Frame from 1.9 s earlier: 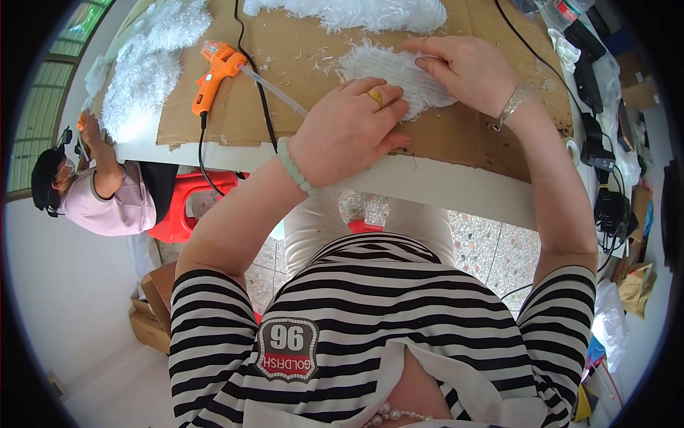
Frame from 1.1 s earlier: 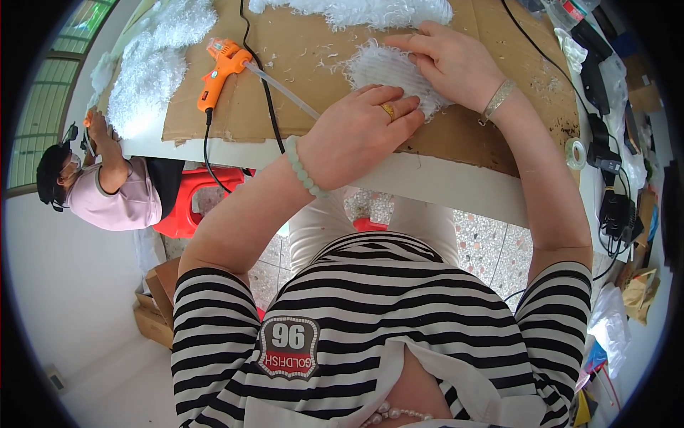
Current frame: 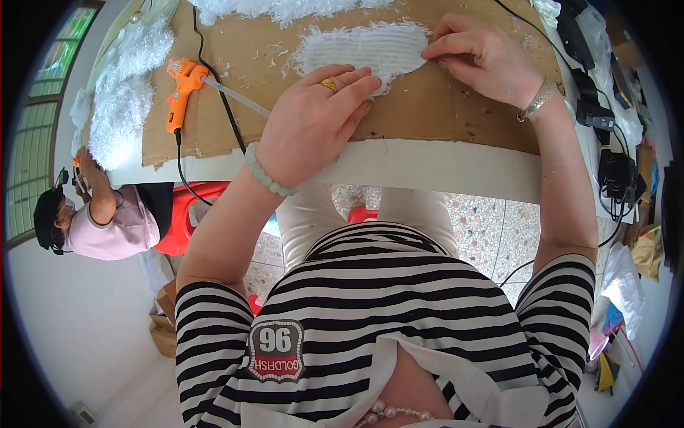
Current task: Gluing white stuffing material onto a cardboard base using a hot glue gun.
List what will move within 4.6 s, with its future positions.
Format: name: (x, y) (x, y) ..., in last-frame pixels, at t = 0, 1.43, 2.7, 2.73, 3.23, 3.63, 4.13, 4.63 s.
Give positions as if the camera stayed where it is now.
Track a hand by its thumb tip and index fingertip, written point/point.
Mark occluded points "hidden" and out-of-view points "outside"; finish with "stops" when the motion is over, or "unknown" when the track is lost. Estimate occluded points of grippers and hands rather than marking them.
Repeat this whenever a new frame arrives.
orange hot glue gun: (185, 85) (185, 85) (191, 86) (191, 83) (174, 83) (129, 108) hidden (222, 277)
white fluffy fabric piece: (363, 50) (330, 68) hidden hidden hidden hidden (224, 161) (224, 161)
left hand: (363, 103)/(373, 82) (304, 109)/(301, 100) (373, 114)/(376, 80) (370, 113)/(372, 80) (371, 100)/(375, 74) (376, 100)/(384, 74) (386, 202)/(381, 183) (293, 266)/(323, 200)
right hand: (451, 62)/(433, 54) (434, 60)/(405, 55) (218, 74)/(215, 62) (217, 72)/(215, 59) (188, 62)/(193, 53) (138, 89)/(145, 76) unknown

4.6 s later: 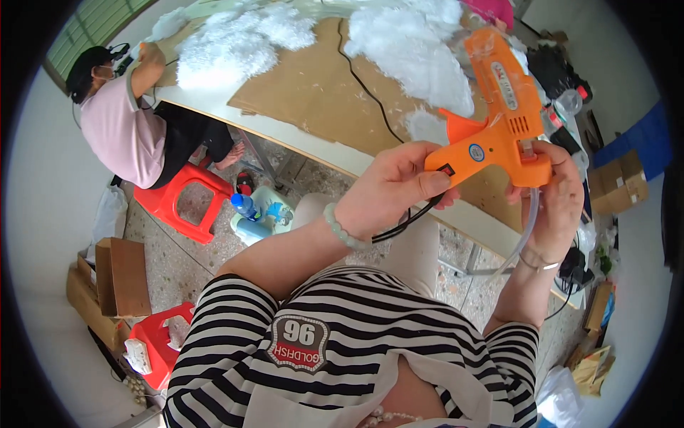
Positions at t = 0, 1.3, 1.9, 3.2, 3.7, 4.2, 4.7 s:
orange hot glue gun: (498, 134) (507, 150) (502, 142) (494, 145) (486, 141) (498, 143) (501, 147)
white fluffy fabric piece: (427, 126) (441, 131) stops
left hand: (449, 178)/(460, 164) (440, 182)/(446, 157) stops
right hand: (538, 174)/(531, 138) (510, 151)/(498, 164) (505, 143)/(490, 148) (490, 154)/(490, 161) (480, 152)/(484, 157) (497, 153)/(496, 162) (495, 159)/(498, 163)

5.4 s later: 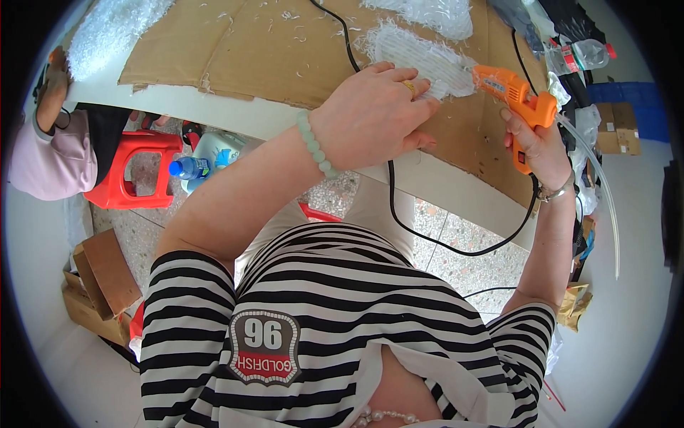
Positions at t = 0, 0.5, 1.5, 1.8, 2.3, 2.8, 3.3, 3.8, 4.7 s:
orange hot glue gun: (519, 105) (505, 95) (481, 71) (469, 62) (463, 59) (469, 58) (466, 58) (474, 58) (497, 72)
left hand: (422, 138)/(430, 103) (420, 138)/(430, 102) (428, 141)/(424, 107) (427, 141)/(423, 106) (427, 141)/(420, 108) (427, 140)/(421, 107) (428, 141)/(421, 108) (427, 141)/(420, 110) (390, 56)/(387, 40)
right hand: (504, 113)/(507, 114) (491, 104)/(490, 102) (461, 86)/(470, 89) (451, 77)/(458, 77) (443, 76)/(449, 77) (447, 75)/(453, 76) (447, 73)/(449, 74) (457, 74)/(461, 78) (496, 66)/(473, 71)

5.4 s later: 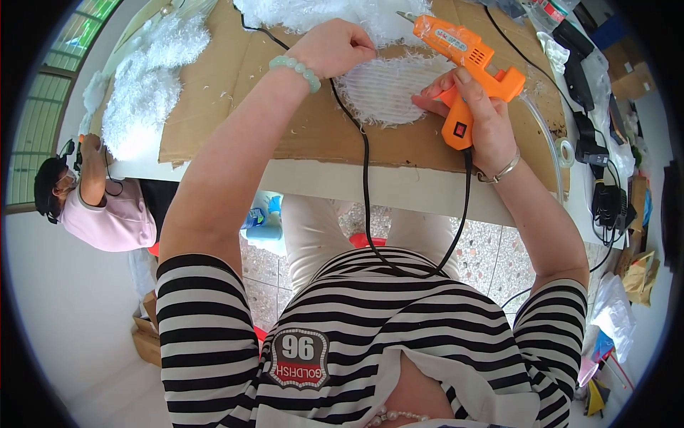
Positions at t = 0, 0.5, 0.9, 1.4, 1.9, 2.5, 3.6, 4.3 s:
orange hot glue gun: (472, 70) (471, 67) (472, 68) (485, 67) (494, 66) (501, 63) (491, 63) (476, 69)
white fluffy fabric piece: (391, 88) (391, 88) (391, 88) (405, 87) (417, 89) (430, 88) (387, 97) (387, 97)
left hand: (369, 54)/(363, 52) (371, 65)/(372, 62) (380, 59)/(388, 50) (386, 59)/(398, 52) (397, 78)/(410, 73) (411, 75)/(433, 70) (325, 58)/(343, 50) (323, 64)/(336, 56)
right hand: (462, 72)/(445, 86) (459, 71)/(441, 81) (459, 72)/(441, 81) (480, 64)/(460, 75) (490, 60)/(471, 72) (497, 56)/(477, 65) (489, 56)/(471, 69) (467, 79)/(450, 88)

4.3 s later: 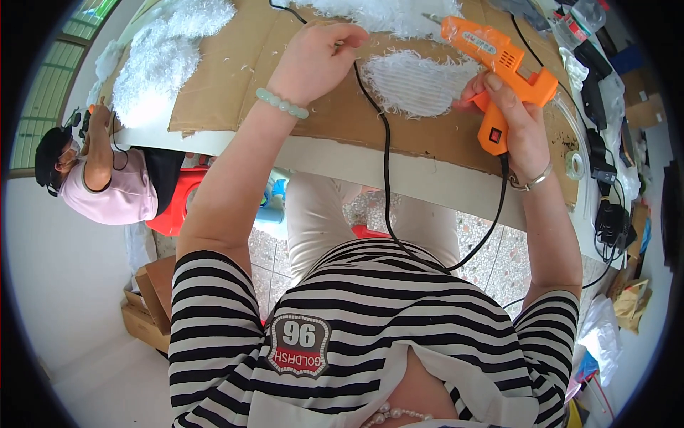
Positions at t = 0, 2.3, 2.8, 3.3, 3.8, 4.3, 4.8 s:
orange hot glue gun: (502, 71) (462, 79) (506, 89) (483, 92) (461, 80) (464, 87) (459, 80)
left hand: (351, 48)/(364, 42) (376, 58)/(373, 57) (392, 65)/(388, 58) (346, 63)/(352, 59) (368, 79)/(366, 74) (373, 74)/(368, 72) (370, 73)/(367, 72)
right hand: (494, 79)/(475, 86) (445, 95)/(449, 99) (503, 90)/(501, 120) (470, 99)/(468, 113) (441, 93)/(449, 108) (445, 105)/(450, 112) (435, 94)/(445, 109)

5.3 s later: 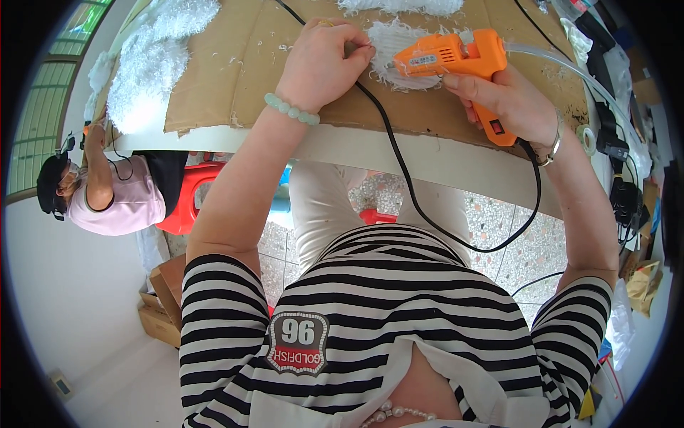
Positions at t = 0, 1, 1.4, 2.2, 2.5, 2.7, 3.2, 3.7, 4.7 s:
orange hot glue gun: (468, 62) (482, 67) (470, 64) (486, 76) (500, 79) (505, 78) (489, 75) (485, 75) (530, 77)
white fluffy fabric piece: (402, 58) (402, 58) (402, 58) (416, 54) (420, 53) (420, 52) (418, 50) (412, 49) (419, 52)
left hand: (369, 48)/(362, 47) (337, 29)/(335, 6) (368, 68)/(368, 54) (388, 63)/(386, 60) (383, 63)/(383, 61) (387, 61)/(388, 54) (382, 63)/(391, 54) (381, 55)/(396, 50) (387, 58)/(388, 48)
right hand: (448, 82)/(452, 88) (465, 85)/(470, 95) (451, 80)/(454, 90) (471, 97)/(472, 97) (485, 100)/(487, 100) (492, 98)/(489, 99) (472, 101)/(473, 99) (469, 99)/(470, 97) (520, 93)/(520, 103)

